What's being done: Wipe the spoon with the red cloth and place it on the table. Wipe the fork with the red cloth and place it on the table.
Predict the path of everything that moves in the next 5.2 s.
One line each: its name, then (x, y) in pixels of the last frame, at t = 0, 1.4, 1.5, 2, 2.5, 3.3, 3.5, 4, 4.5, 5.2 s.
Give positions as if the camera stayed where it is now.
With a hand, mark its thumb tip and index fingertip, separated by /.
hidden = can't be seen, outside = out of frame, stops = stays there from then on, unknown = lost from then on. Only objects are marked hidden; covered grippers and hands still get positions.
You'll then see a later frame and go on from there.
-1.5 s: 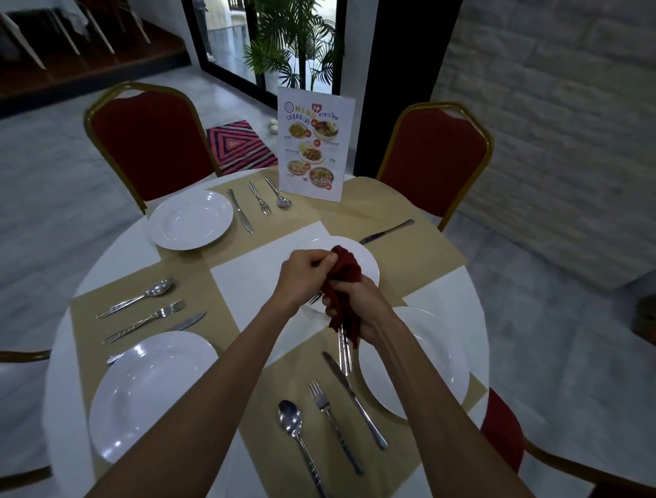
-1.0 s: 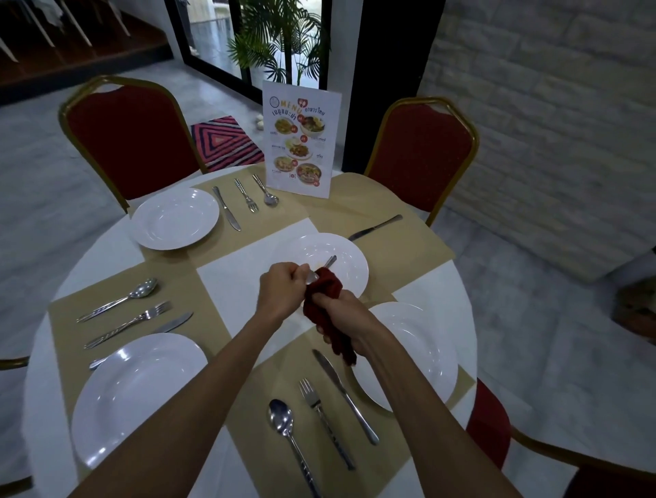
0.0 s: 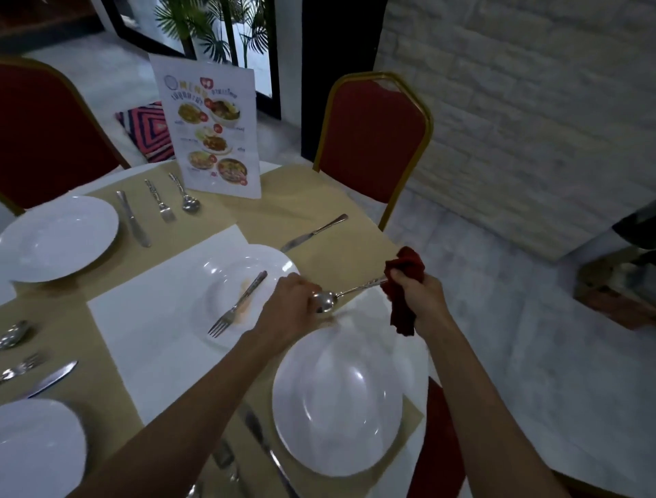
red cloth: (402, 287) (382, 267) (365, 272) (307, 310) (260, 336) (208, 361) (241, 331) (192, 342) (152, 388) (157, 433)
metal spoon: (348, 293) (353, 262) stops
metal fork: (238, 304) (238, 304) (238, 304) (256, 286) (257, 281) (164, 317) (183, 324) (204, 316) (129, 345) (134, 371)
left hand: (326, 301)/(314, 312) (338, 265)/(331, 257) (312, 262)/(306, 263) (252, 285)/(240, 289) (261, 282)/(264, 284) (153, 292)/(154, 291) (152, 324)/(152, 329) (171, 344)/(174, 359) (136, 325)/(141, 339) (145, 362)/(146, 381)
right hand: (391, 271)/(391, 276) (380, 246)/(380, 250) (362, 247)/(360, 255) (301, 282)/(298, 301) (265, 300)/(242, 310) (196, 346)/(191, 362) (231, 311)/(226, 324) (209, 302)/(189, 325) (132, 358)/(133, 366) (140, 398)/(138, 399)

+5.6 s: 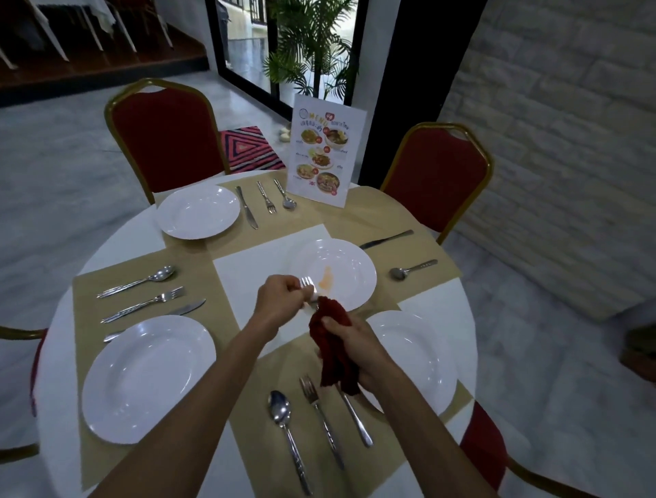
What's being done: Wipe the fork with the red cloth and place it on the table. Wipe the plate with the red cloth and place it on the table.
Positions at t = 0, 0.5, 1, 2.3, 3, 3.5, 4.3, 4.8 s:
red cloth: (332, 341) (435, 299) (448, 250) (457, 250) (449, 258) (439, 255) (369, 278) (309, 275)
metal fork: (315, 299) (399, 283) (415, 246) (408, 248) (407, 249) (410, 249) (400, 253) (400, 253)
left hand: (310, 289)/(306, 302) (385, 282)/(383, 280) (407, 252)/(409, 251) (403, 260)/(402, 265) (408, 264)/(403, 267) (400, 255)/(402, 256) (304, 273)/(293, 278) (267, 264)/(270, 259)
right hand: (322, 320)/(320, 318) (437, 279)/(434, 285) (448, 232)/(448, 238) (456, 245)/(460, 250) (448, 254)/(457, 256) (439, 246)/(447, 249) (370, 259)/(374, 259) (298, 284)/(287, 283)

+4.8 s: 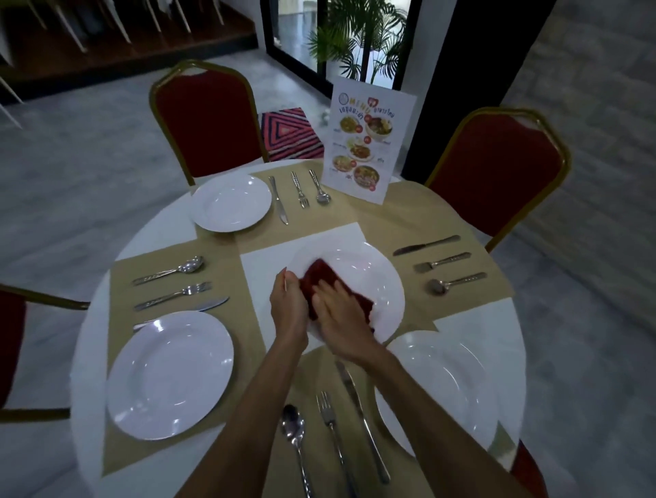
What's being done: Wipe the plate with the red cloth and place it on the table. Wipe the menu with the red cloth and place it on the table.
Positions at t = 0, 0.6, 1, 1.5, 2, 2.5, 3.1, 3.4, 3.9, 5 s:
red cloth: (330, 287) (313, 340) (301, 359) (331, 340) (330, 377) (356, 325) (353, 356) (344, 345) (367, 335) (356, 313)
white plate: (345, 292) (290, 322) (278, 350) (284, 380) (290, 339) (295, 362) (300, 331) (283, 372) (314, 345) (308, 371)
left hand: (285, 272)/(289, 265) (202, 287)/(224, 289) (199, 319)/(223, 322) (218, 321)/(238, 334) (195, 309)/(221, 319) (254, 295)/(262, 292) (228, 320)/(242, 327) (245, 296)/(259, 292) (250, 338)/(257, 330) (285, 319)/(282, 301)
right hand: (316, 298)/(307, 292) (319, 365)/(293, 332) (312, 381)/(284, 354) (330, 379)/(316, 355) (312, 370)/(328, 364) (341, 343)/(351, 320) (333, 353)/(352, 346) (327, 347)/(345, 336) (355, 335)/(374, 329) (343, 307)/(359, 306)

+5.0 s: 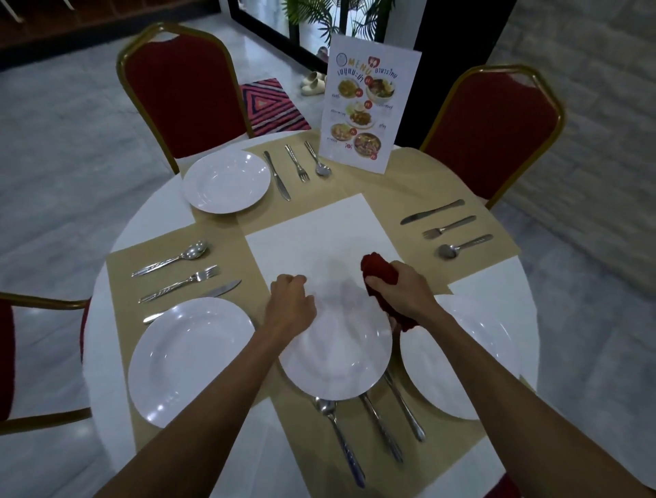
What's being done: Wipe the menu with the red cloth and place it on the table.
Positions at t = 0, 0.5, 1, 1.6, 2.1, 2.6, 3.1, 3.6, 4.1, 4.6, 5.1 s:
red cloth: (381, 282) (396, 192) (404, 128) (441, 121) (402, 172) (374, 157) (335, 228) (390, 239) (368, 254) (449, 182) (400, 160)
menu in a clear stand: (364, 106) (364, 106) (370, 101) (397, 117) (392, 212) (388, 247) (362, 228) (346, 225) (398, 254) (395, 253) (339, 167)
left hand: (310, 295)/(302, 277) (358, 188)/(355, 183) (331, 113)/(328, 114) (346, 101)/(354, 107) (336, 182)/(354, 193) (314, 206)/(338, 235) (284, 192)/(314, 201) (277, 199)/(303, 197) (306, 209)/(336, 222) (325, 197)/(342, 227) (288, 170)/(291, 177)
right hand: (368, 277)/(382, 276) (395, 169)/(394, 180) (412, 111)/(408, 116) (449, 98)/(447, 101) (397, 182)/(392, 159) (374, 157)/(375, 138) (325, 251)/(325, 212) (402, 255)/(401, 220) (353, 280)/(354, 234) (442, 182)/(460, 165) (398, 151)/(393, 134)

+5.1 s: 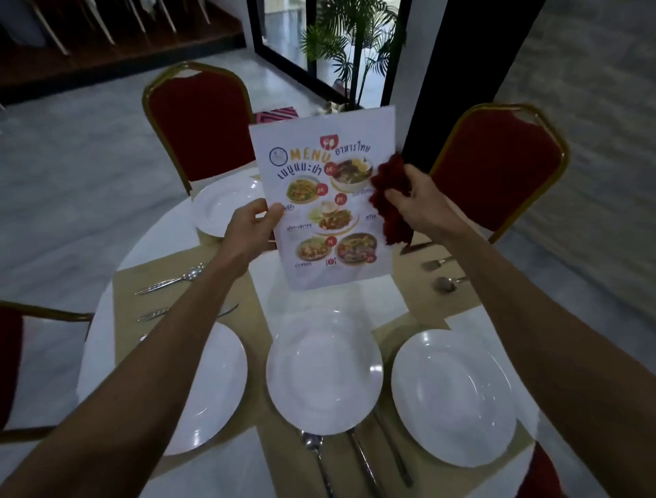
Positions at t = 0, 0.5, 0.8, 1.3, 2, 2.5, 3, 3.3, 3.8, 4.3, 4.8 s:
red cloth: (391, 198) (371, 221) (369, 224) (370, 228) (382, 315) (380, 342) (472, 313) (506, 266) (470, 196) (442, 196) (456, 199)
white plate: (324, 372) (324, 372) (324, 372) (324, 372) (324, 372) (327, 359) (405, 304) (446, 259) (423, 201) (404, 204) (411, 196)
menu in a clear stand: (330, 203) (321, 230) (319, 233) stops
left hand: (281, 205)/(285, 211) (280, 235)/(282, 230) (279, 238)/(281, 233) (278, 243)/(280, 238) (269, 358)/(267, 360) (266, 381)/(267, 396) (365, 308)/(359, 287) (417, 259)/(402, 248) (395, 212)/(389, 202) (378, 210)/(373, 204) (405, 206)/(397, 195)
right hand: (388, 190)/(384, 173) (375, 217)/(366, 203) (373, 221)/(364, 209) (374, 224)/(367, 213) (377, 298)/(377, 297) (378, 338)/(377, 327) (465, 300)/(470, 287) (505, 253)/(505, 247) (467, 193)/(468, 184) (442, 201)/(447, 192) (458, 186)/(461, 181)

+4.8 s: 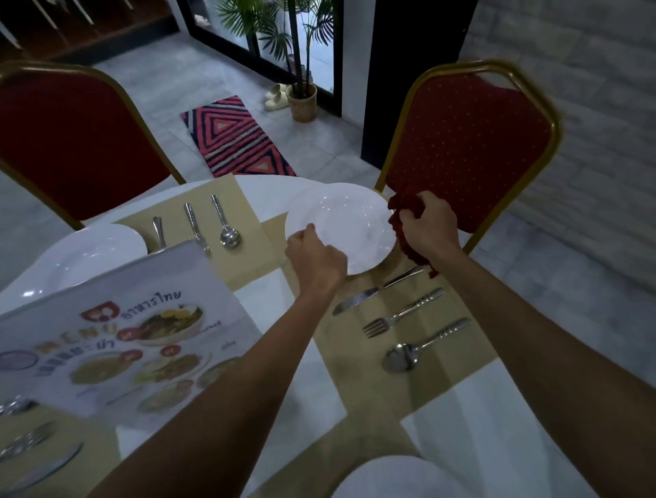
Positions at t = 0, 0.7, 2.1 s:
red cloth: (406, 224) outside outside
white plate: (340, 228) (333, 242) (333, 242)
left hand: (327, 250)/(316, 231) outside/(237, 467) outside
right hand: (406, 206)/(411, 194) outside outside

